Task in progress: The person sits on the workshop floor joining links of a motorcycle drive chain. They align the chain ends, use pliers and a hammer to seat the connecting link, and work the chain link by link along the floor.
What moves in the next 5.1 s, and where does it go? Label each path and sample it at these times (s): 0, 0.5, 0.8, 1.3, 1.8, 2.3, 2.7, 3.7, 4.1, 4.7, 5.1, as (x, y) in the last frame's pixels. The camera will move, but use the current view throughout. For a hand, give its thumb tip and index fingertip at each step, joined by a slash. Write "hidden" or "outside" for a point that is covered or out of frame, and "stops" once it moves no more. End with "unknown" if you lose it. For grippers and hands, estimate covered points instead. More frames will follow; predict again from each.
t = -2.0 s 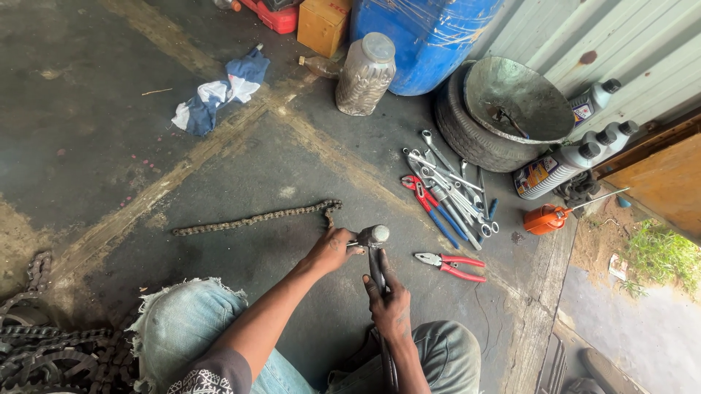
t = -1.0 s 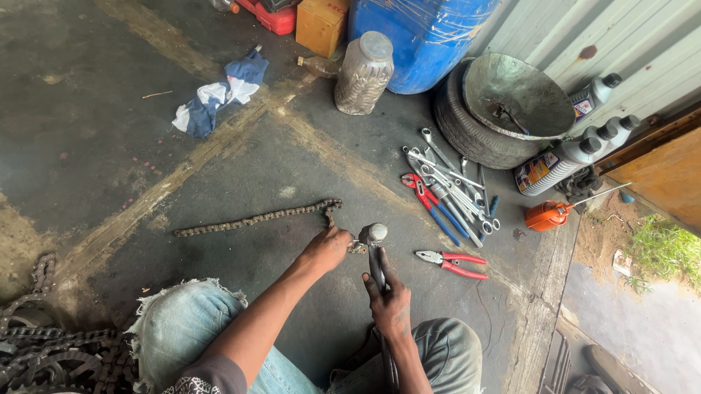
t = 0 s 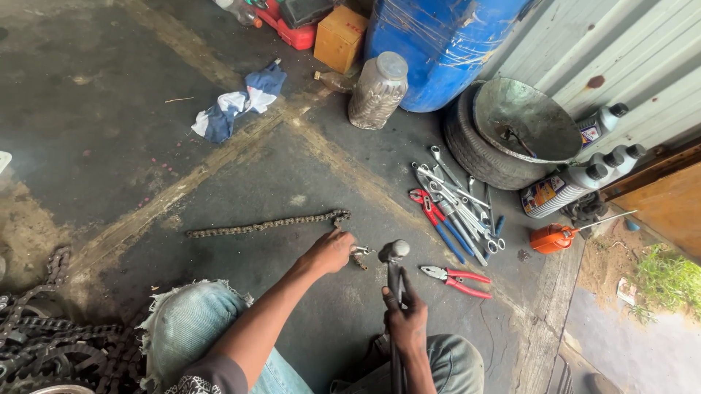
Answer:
steel hammer with dark metal handle: (394, 287) (403, 304) (393, 304) (386, 307) stops
small chain tool with thin silver rod handle: (359, 251) (368, 244) (368, 254) (384, 249) (351, 240) (347, 243) (348, 237) (351, 245) stops
left hand: (351, 246)/(349, 248) (367, 246)/(359, 244) (366, 256)/(362, 258) (364, 266)/(369, 242) (366, 248)/(365, 243) (362, 250)/(358, 253) (363, 246)/(358, 244) (366, 260)/(363, 253) stops
right hand: (383, 290)/(402, 270) (392, 298)/(397, 301) (385, 297)/(414, 279) (391, 264)/(395, 255) (386, 276)/(394, 265) (370, 295)/(377, 296) stops

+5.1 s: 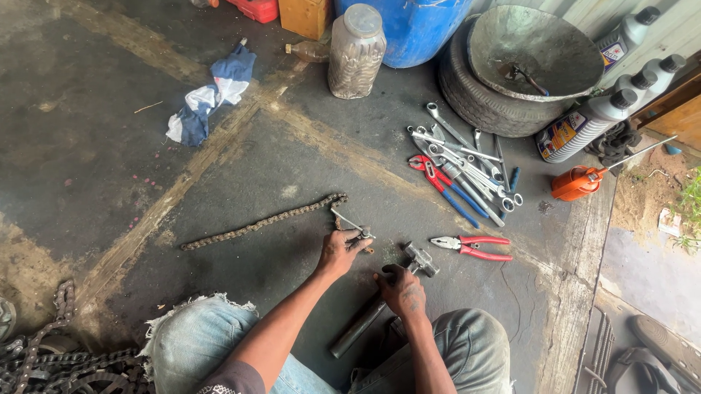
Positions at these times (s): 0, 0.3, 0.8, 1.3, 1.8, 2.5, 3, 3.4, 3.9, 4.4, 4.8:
steel hammer with dark metal handle: (384, 300) (384, 300) (384, 300) (384, 300) (384, 300) (384, 300) (384, 300) (384, 303) (400, 309) (372, 293) (346, 297)
small chain tool with thin silver rod handle: (355, 227) (355, 226) (356, 227) (355, 227) (355, 226) (355, 226) (359, 229) (368, 232) (368, 228) stops
right hand: (376, 276)/(386, 271) (376, 276)/(386, 272) (376, 275)/(386, 272) (375, 276)/(385, 271) (376, 275)/(386, 270) (376, 276)/(385, 271) (379, 274)/(388, 271) (388, 283)/(420, 286) (410, 273)/(405, 275) (386, 283)/(404, 260) (375, 291)/(401, 256)

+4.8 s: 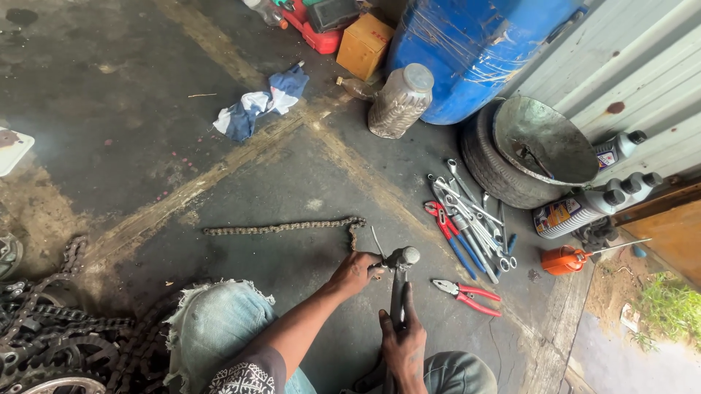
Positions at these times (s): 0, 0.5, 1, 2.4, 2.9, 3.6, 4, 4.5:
steel hammer with dark metal handle: (398, 295) (396, 294) (396, 296) (394, 298) (406, 308) (403, 307) (402, 304) (395, 297)
left hand: (379, 270)/(383, 263) (376, 269)/(379, 261) (375, 270)/(378, 260) (377, 266)/(371, 255) (381, 268)/(375, 256) stops

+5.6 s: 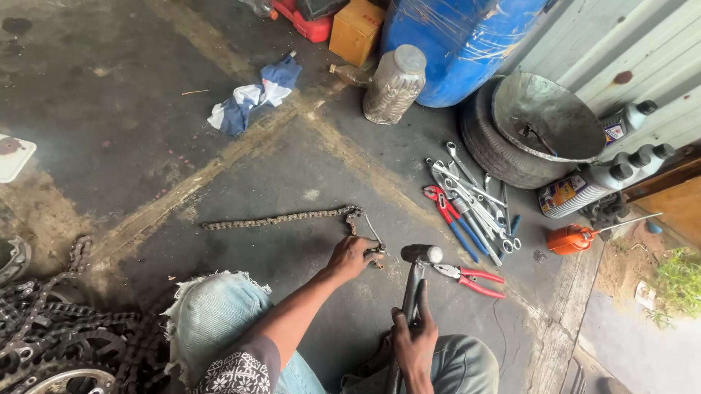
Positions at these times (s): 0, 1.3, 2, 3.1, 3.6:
steel hammer with dark metal handle: (410, 297) (401, 284) (414, 311) (399, 310) (399, 310)
small chain tool with thin silver rod handle: (377, 239) (377, 240) (335, 237) (328, 246) (328, 246)
left hand: (383, 255)/(378, 245) (382, 258)/(379, 246) (336, 266)/(338, 258) (362, 260)/(366, 260) (364, 255)/(370, 249)
right hand: (398, 311)/(426, 281) (390, 304)/(413, 271) (412, 303)/(409, 301) (373, 272)/(374, 266) (379, 262)/(381, 257)

